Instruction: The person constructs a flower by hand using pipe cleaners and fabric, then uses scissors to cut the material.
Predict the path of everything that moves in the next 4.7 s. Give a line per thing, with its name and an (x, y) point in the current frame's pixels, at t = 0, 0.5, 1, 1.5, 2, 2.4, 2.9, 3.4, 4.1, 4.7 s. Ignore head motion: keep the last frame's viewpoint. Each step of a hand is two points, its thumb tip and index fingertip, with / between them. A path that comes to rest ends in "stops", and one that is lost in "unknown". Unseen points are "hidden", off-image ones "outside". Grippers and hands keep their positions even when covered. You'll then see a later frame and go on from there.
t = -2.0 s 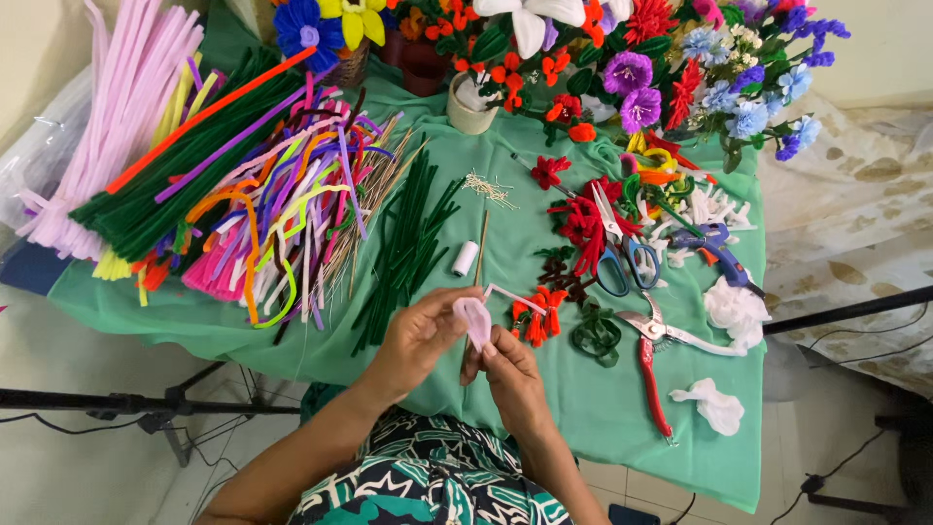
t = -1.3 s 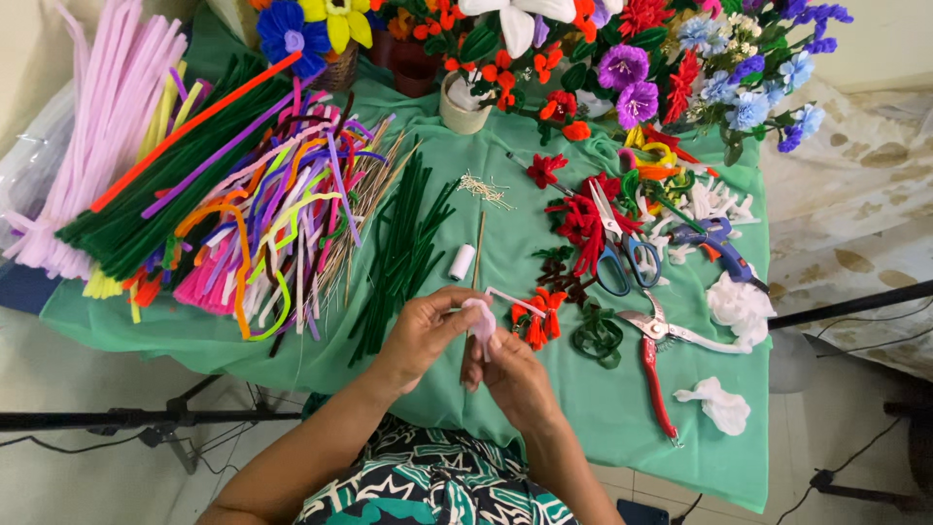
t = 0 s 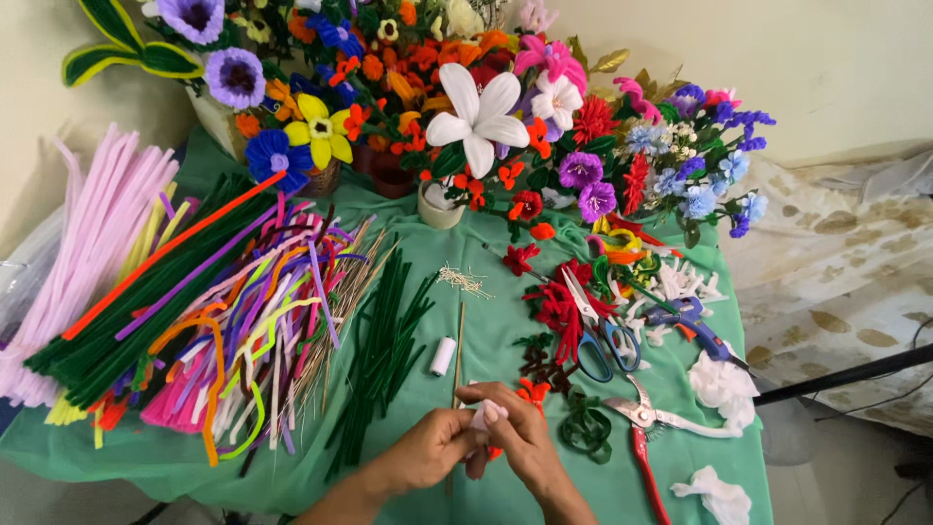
pale pink pipe-cleaner petal: (487, 417) (467, 414) (459, 418) (451, 422) (461, 436) (483, 436) (483, 433) (490, 447) (501, 451) (486, 443)
left hand: (492, 426)/(492, 456) (476, 423)/(466, 452) (463, 434)/(475, 435) (448, 437)/(448, 453) (465, 448)/(463, 467) (477, 456)/(481, 472) (480, 451)/(496, 469) (498, 465)/(489, 493) (495, 465)/(490, 492) (485, 465)/(493, 486)
right hand: (487, 405)/(460, 397) (471, 399)/(444, 388) (455, 400)/(427, 384) (447, 402)/(413, 395) (456, 417)/(426, 400) (501, 435)/(464, 375) (534, 448)/(521, 398) (500, 432)/(469, 407) (505, 437)/(475, 423) (495, 427)/(466, 407)

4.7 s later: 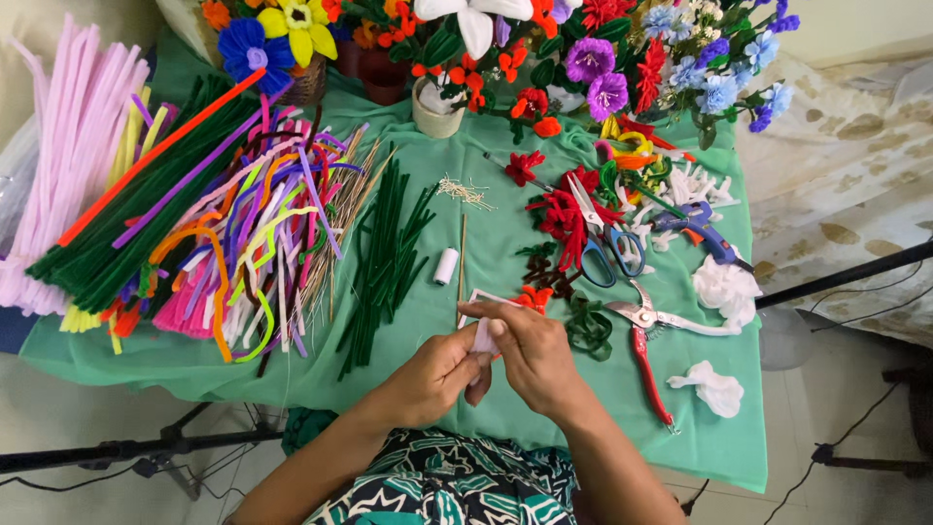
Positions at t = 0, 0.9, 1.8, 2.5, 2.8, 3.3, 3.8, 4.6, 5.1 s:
pale pink pipe-cleaner petal: (485, 337) (493, 349) (502, 363) (505, 357) (502, 363) (501, 354) (503, 360) (500, 361) (499, 352)
left hand: (485, 358)/(493, 375) (491, 366)/(512, 371) (493, 379)/(513, 387) (500, 372)/(518, 379) (497, 378)/(512, 388) (498, 370)/(516, 378) (505, 374)/(514, 387) (500, 374)/(506, 396) (498, 365)/(507, 387)
right hand: (493, 320)/(465, 304) (520, 341)/(524, 357) (529, 353)/(530, 365) (533, 342)/(524, 344) (517, 351)/(526, 358) (528, 340)/(534, 343) (515, 354)/(532, 359) (514, 376)/(487, 335) (515, 363)/(492, 327)

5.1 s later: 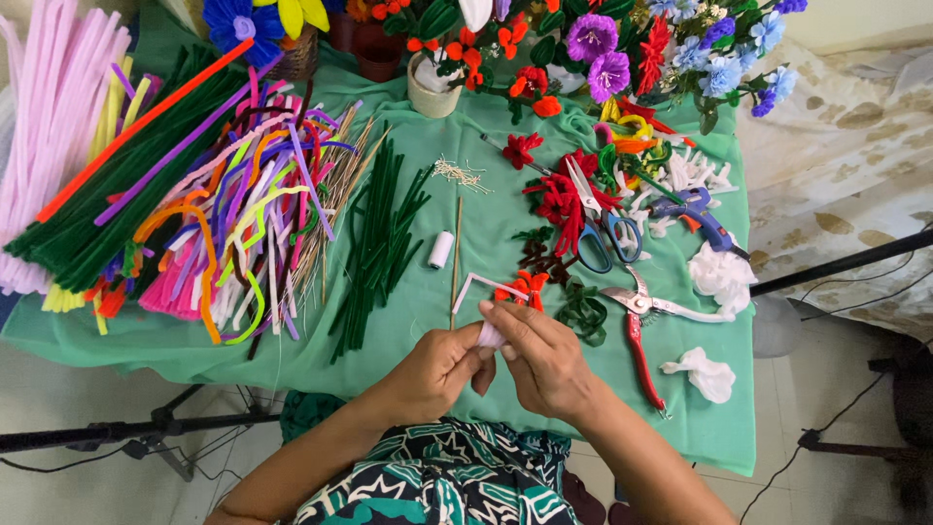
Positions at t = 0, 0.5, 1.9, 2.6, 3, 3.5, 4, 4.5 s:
pale pink pipe-cleaner petal: (490, 335) (470, 309) (486, 318) (485, 311) (479, 323) (476, 338) (473, 336) (485, 332)
left hand: (489, 349)/(497, 371) (485, 326)/(496, 338) (480, 306)/(493, 294) (464, 307)/(478, 254) (465, 312)/(493, 294) (462, 326)/(492, 325) (463, 328)/(483, 311) (475, 320)/(495, 290)
right hand: (505, 346)/(483, 310) (475, 331)/(450, 323) (487, 328)/(492, 357) (489, 329)/(487, 352) (482, 340)/(491, 369) (477, 353)/(484, 379) (478, 354)/(480, 375) (487, 351)/(481, 372)

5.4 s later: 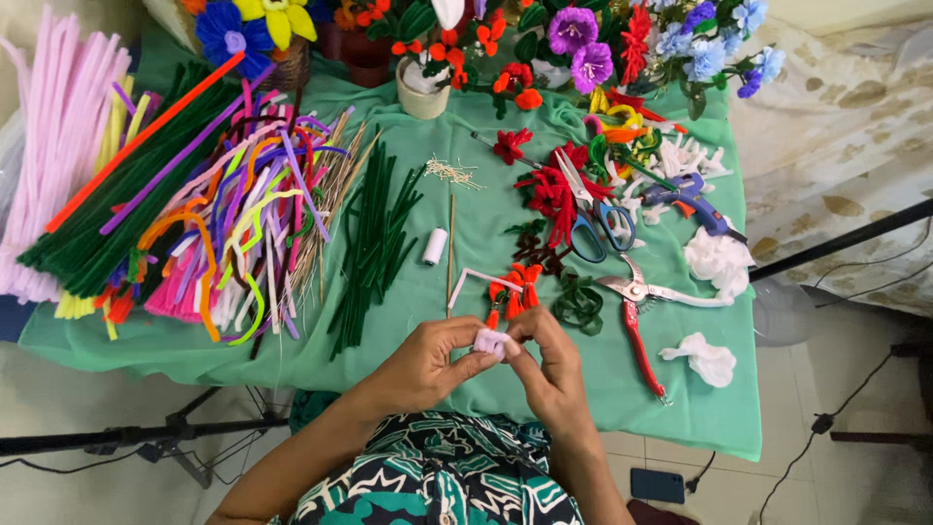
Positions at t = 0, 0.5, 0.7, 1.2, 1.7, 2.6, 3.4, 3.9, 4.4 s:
pale pink pipe-cleaner petal: (491, 343) (482, 329) (483, 329) (484, 334) (482, 331) (480, 355) (471, 319) (470, 322) (483, 316)
left hand: (498, 355)/(514, 350) (488, 340)/(487, 341) (487, 340)/(493, 331) (484, 339)/(488, 339) (492, 345)/(501, 333) (497, 373)/(480, 388) (481, 335)/(487, 338) (481, 327)/(486, 344) (499, 339)/(504, 317)
right hand: (509, 340)/(507, 348) (501, 335)/(504, 343) (499, 337)/(505, 344) (493, 343)/(501, 350) (496, 338)/(506, 346) (480, 347)/(475, 344) (479, 348)/(458, 334) (480, 349)/(459, 341) (491, 328)/(482, 332)

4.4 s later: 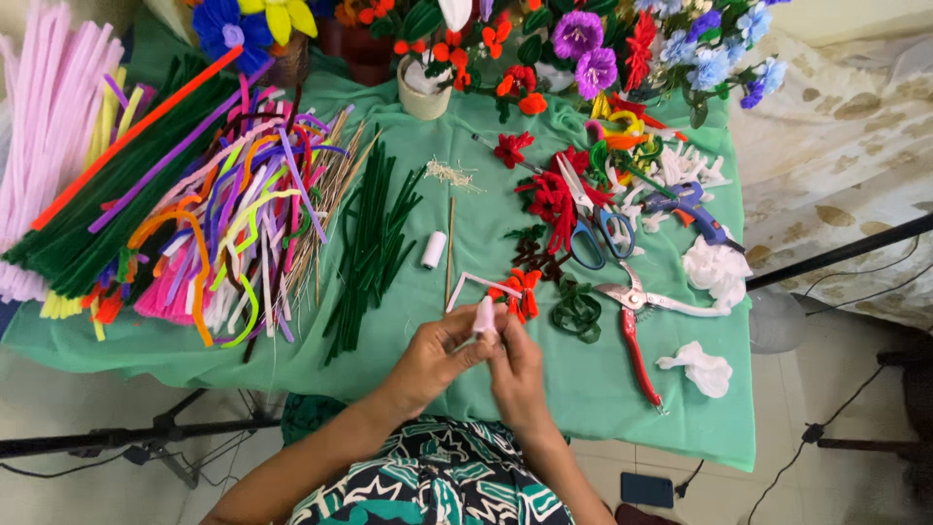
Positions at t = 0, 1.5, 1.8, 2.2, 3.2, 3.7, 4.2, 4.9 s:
pale pink pipe-cleaner petal: (484, 321) (478, 330) (484, 332) (489, 330) (484, 301) (487, 304) (498, 322) (486, 302)
left hand: (500, 346)/(505, 323) (476, 324)/(487, 309) (479, 330)/(491, 319) (482, 329)/(493, 312) (481, 305)/(498, 314) (485, 310)/(489, 330) (496, 331)/(503, 350) (491, 312)/(509, 318)
right hand: (491, 333)/(482, 337) (483, 333)/(461, 340) (489, 333)/(470, 343) (494, 328)/(479, 338) (490, 320)/(499, 303) (497, 306)/(517, 319) (512, 309)/(519, 325) (508, 308)/(511, 299)

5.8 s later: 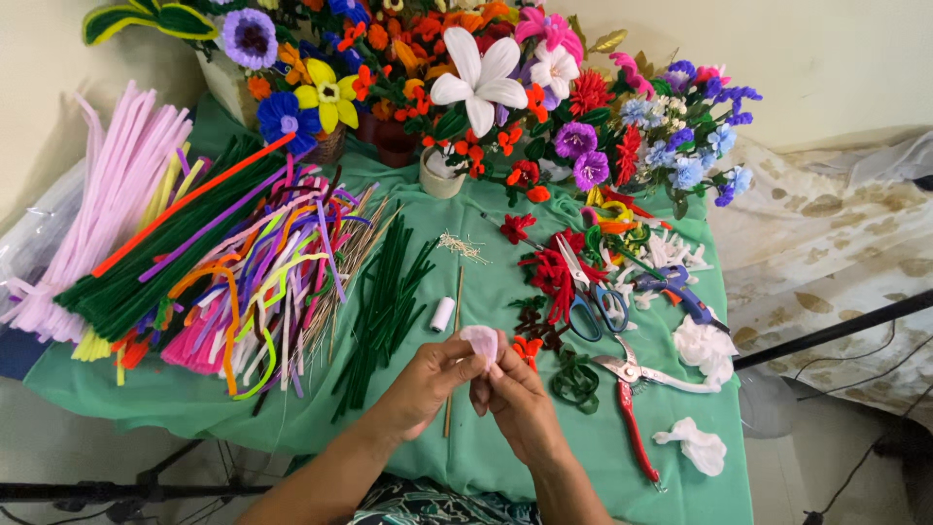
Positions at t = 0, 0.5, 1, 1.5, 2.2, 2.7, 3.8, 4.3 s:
pale pink pipe-cleaner petal: (480, 344) (487, 365) (493, 369) (499, 369) (483, 348) (472, 341) (483, 386) (485, 389)
left hand: (486, 358)/(507, 358) (477, 358)/(485, 344) (483, 360)/(487, 348) (483, 373)/(492, 359) (478, 358)/(485, 352) (476, 350)/(489, 355) (476, 381)/(483, 367) (486, 396)/(496, 370)
right hand: (492, 368)/(478, 346) (510, 367)/(495, 372) (492, 388)/(499, 378) (506, 381)/(511, 383) (497, 358)/(500, 351) (474, 362)/(465, 380) (491, 393)/(484, 410) (506, 403)/(501, 386)

